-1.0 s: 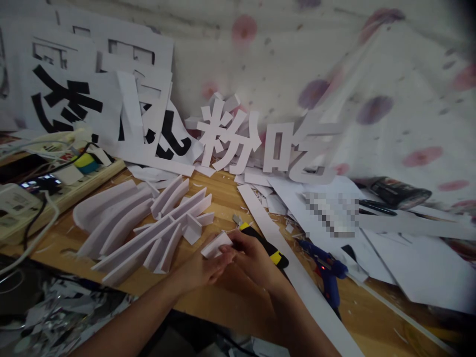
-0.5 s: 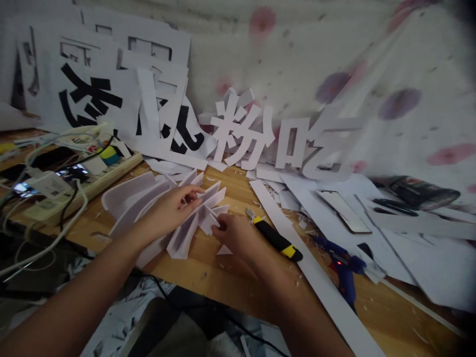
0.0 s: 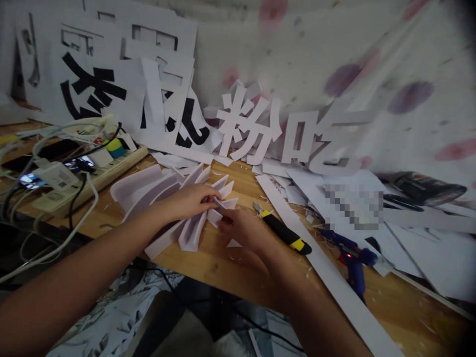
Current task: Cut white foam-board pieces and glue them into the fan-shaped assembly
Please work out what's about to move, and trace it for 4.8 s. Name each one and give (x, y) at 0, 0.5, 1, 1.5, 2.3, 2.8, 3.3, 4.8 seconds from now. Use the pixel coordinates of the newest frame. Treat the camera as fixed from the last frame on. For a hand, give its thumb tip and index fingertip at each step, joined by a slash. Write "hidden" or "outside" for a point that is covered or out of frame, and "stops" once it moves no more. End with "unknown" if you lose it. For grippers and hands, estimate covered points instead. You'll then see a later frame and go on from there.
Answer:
small white rectangular foam-board piece: (219, 205) (219, 206) (219, 208) (220, 208) (220, 207) (221, 207) hidden (248, 224)
yellow and black utility knife: (283, 231) (283, 231) (283, 231) (283, 231) (283, 231) (283, 231) (283, 231) (259, 248)
left hand: (217, 203)/(220, 201) (217, 205)/(220, 201) (217, 206)/(220, 203) (216, 207)/(220, 201) (218, 207)/(220, 202) (219, 213)/(222, 204) (245, 239)/(247, 225) (256, 208)/(245, 223)
right hand: (221, 222)/(217, 225) (221, 226)/(221, 234) (221, 226)/(219, 233) (220, 226)/(218, 232) (220, 226)/(217, 231) (221, 223)/(218, 227) (242, 226)/(237, 230) (249, 253)/(253, 248)

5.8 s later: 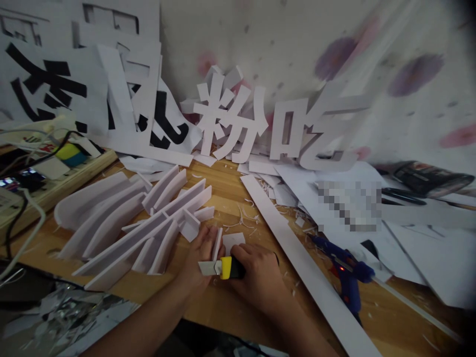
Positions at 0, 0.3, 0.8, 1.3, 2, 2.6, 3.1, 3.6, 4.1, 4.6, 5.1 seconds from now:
small white rectangular foam-board piece: (217, 244) (216, 244) (216, 242) (218, 246) (220, 246) (221, 245) (218, 258) (222, 251) (222, 251) (231, 249) (198, 224)
yellow and black utility knife: (235, 268) (235, 268) (241, 263) (238, 264) (239, 262) (242, 260) (249, 251) (257, 235) (261, 234) (259, 242) (259, 242)
left hand: (222, 224)/(216, 235) (222, 225)/(214, 235) (217, 223)/(213, 236) (224, 231)/(217, 233) (226, 234)/(217, 241) (224, 235)/(220, 240) (224, 236)/(221, 248) (218, 230)/(219, 238) (222, 239)/(221, 235) (224, 255)/(226, 233) (174, 209)/(186, 192)
right hand: (222, 272)/(232, 266) (222, 272)/(233, 267) (235, 262)/(238, 261) (230, 267)/(234, 263) (234, 263)/(236, 261) (238, 260)/(238, 257) (245, 253)/(242, 247) (249, 233)/(252, 225) (250, 231)/(255, 219) (243, 241)/(236, 236) (204, 237)/(206, 247)

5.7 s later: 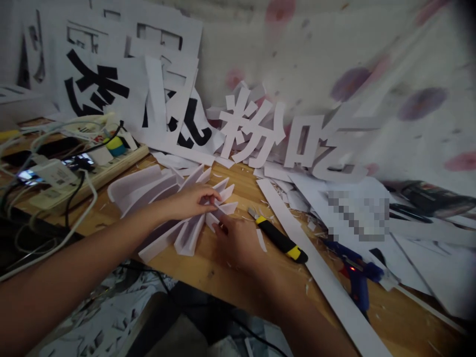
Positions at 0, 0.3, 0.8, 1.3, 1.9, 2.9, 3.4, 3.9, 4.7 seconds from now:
small white rectangular foam-board piece: (219, 211) (219, 212) (220, 213) (220, 212) (220, 212) (243, 227) (253, 196) (249, 189) (290, 181)
blue hot glue gun: (356, 267) (356, 267) (356, 267) (356, 267) (356, 267) (356, 267) (356, 264) (366, 217) (310, 190)
left hand: (216, 209)/(221, 204) (216, 210)/(221, 204) (214, 210)/(220, 203) (214, 210)/(219, 204) (214, 210)/(219, 204) (236, 224)/(243, 220) (254, 199)/(245, 193) (252, 193)/(247, 187) (290, 187)/(285, 183)
right hand: (217, 225)/(215, 223) (218, 225)/(214, 220) (216, 226)/(217, 230) (215, 226)/(218, 233) (216, 228)/(218, 233) (252, 237)/(251, 234) (350, 271)/(356, 276) (355, 219)/(343, 220) (300, 191)/(295, 196)

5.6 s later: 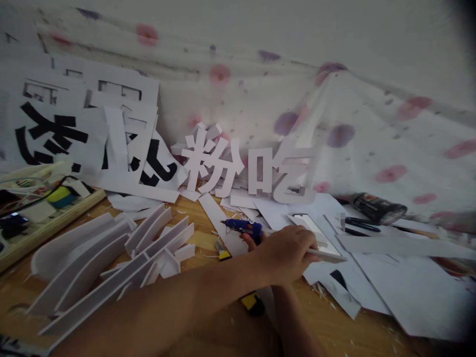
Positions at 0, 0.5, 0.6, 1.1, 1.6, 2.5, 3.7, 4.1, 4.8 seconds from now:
small white rectangular foam-board piece: (324, 255) (291, 219) (246, 204) (219, 216) (218, 225) (215, 233) (215, 238) (216, 239) (222, 225)
blue hot glue gun: (266, 228) (268, 229) (269, 229) (267, 238) (269, 239) (262, 247) (263, 245) (265, 243) (268, 243)
left hand: (322, 260)/(315, 256) (282, 223)/(276, 222) (249, 209)/(243, 211) (218, 219)/(214, 221) (216, 225)/(214, 223) (213, 231)/(214, 231) (213, 234)/(215, 234) (212, 236)/(216, 235) (217, 225)/(219, 223)

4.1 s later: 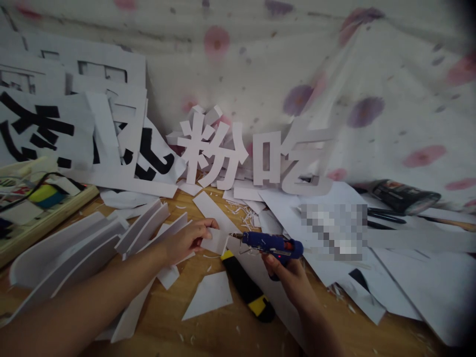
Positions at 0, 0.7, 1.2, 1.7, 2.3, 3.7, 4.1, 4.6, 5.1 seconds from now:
small white rectangular foam-board piece: (216, 241) (222, 223) (222, 224) (221, 225) (220, 226) (222, 226) (222, 226) (217, 220) (217, 217)
blue hot glue gun: (274, 245) (278, 244) (275, 244) (273, 246) (270, 247) (265, 251) (264, 251) (275, 244) (300, 257)
left hand: (211, 238)/(216, 236) (216, 224)/(220, 221) (216, 224)/(221, 221) (216, 225)/(223, 221) (215, 225)/(223, 223) (214, 225)/(223, 223) (214, 226)/(223, 224) (211, 219)/(216, 217) (214, 216)/(218, 211)
right hand: (266, 253)/(266, 260) (264, 248)/(264, 251) (263, 248)/(265, 249) (261, 249)/(264, 245) (258, 251)/(258, 243) (252, 257)/(252, 245) (252, 257)/(252, 247) (267, 248)/(269, 242) (293, 262)/(292, 263)

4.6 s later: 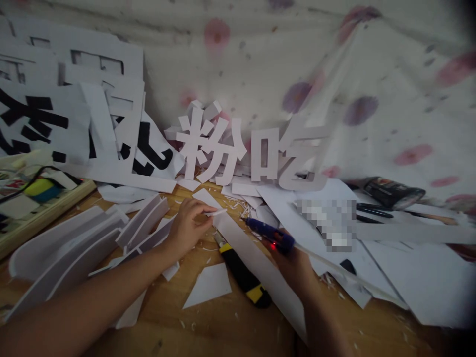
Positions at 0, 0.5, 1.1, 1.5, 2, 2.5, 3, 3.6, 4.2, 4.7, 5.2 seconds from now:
small white rectangular foam-board piece: (217, 214) (216, 211) (205, 224) (199, 279) (198, 286) (184, 266) (182, 254) (181, 251) (181, 255) stops
blue hot glue gun: (272, 236) (296, 248) (291, 247) stops
left hand: (210, 213)/(216, 211) (214, 210)/(218, 205) (199, 225)/(208, 206) (191, 272)/(213, 242) (169, 246)/(190, 221) (171, 243)/(182, 231) (173, 236)/(186, 227) (174, 237)/(186, 227) (181, 245)/(187, 228) (181, 247)/(187, 228) (183, 249)/(187, 232)
right hand: (264, 240)/(266, 234) (288, 253)/(287, 254) (295, 275)/(302, 273) (211, 270)/(203, 236) (201, 285)/(198, 266) (188, 266)/(188, 262) (187, 263)/(186, 267) (184, 266)/(184, 267) stops

